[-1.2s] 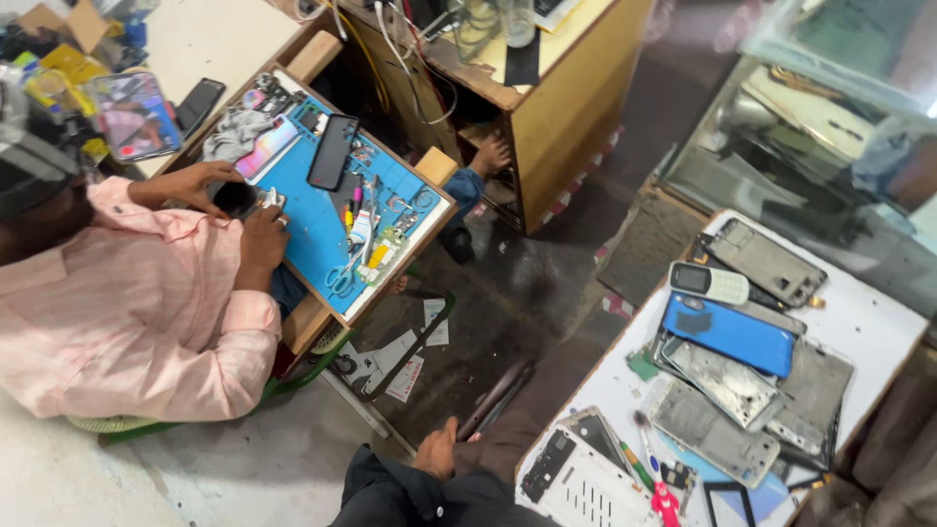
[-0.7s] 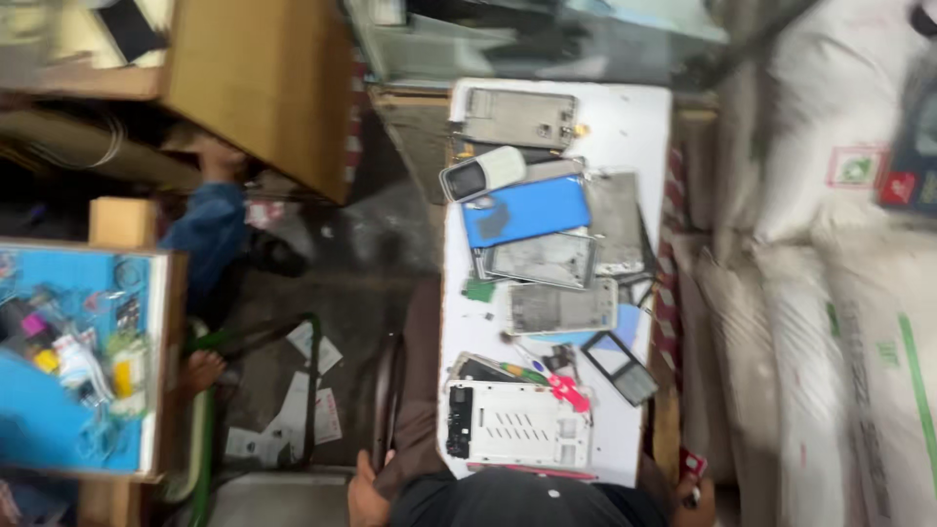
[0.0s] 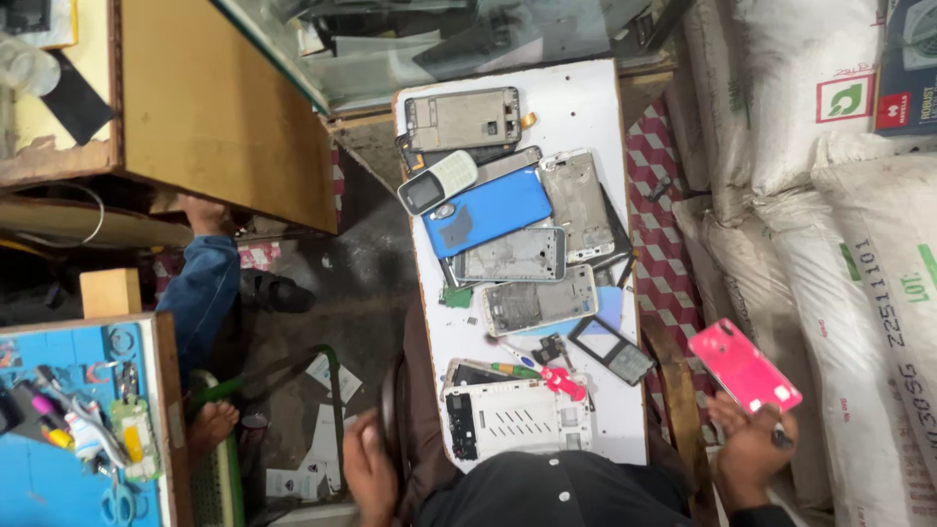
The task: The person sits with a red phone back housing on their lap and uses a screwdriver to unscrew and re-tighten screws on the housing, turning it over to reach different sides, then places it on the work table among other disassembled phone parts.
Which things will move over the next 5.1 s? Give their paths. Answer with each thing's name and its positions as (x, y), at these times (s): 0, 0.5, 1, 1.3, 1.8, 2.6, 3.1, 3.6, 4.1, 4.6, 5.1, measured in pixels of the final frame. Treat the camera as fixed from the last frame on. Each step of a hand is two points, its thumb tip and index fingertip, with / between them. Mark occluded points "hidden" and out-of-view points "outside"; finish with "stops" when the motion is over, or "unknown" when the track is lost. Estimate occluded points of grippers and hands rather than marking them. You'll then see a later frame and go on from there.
red phone back housing: (744, 367) (668, 337) (655, 320) (653, 327) (654, 329) (656, 332) (655, 331) (655, 331) (661, 324) (696, 301) (594, 359)
small black and silver screwdriver: (779, 432) (678, 397) (659, 371) (656, 370) (654, 371) (658, 373) (658, 371) (658, 370) (667, 372) (715, 373) (650, 401)
left hand: (368, 420)/(377, 409) (437, 387)/(445, 383) (429, 376)/(440, 382) (428, 376)/(440, 378) (429, 374)/(441, 380) (431, 375)/(448, 381) (430, 373)/(448, 388) (428, 374)/(447, 386) (430, 373)/(444, 377) (440, 394)/(423, 383) (540, 382)/(555, 340)
right hand: (767, 400)/(752, 396) (677, 366)/(674, 362) (656, 345)/(658, 345) (653, 345)/(654, 342) (654, 341)/(656, 343) (653, 341)/(655, 352) (653, 341)/(653, 351) (653, 341)/(653, 349) (664, 340)/(667, 336) (705, 347)/(704, 339) (627, 374)/(623, 363)

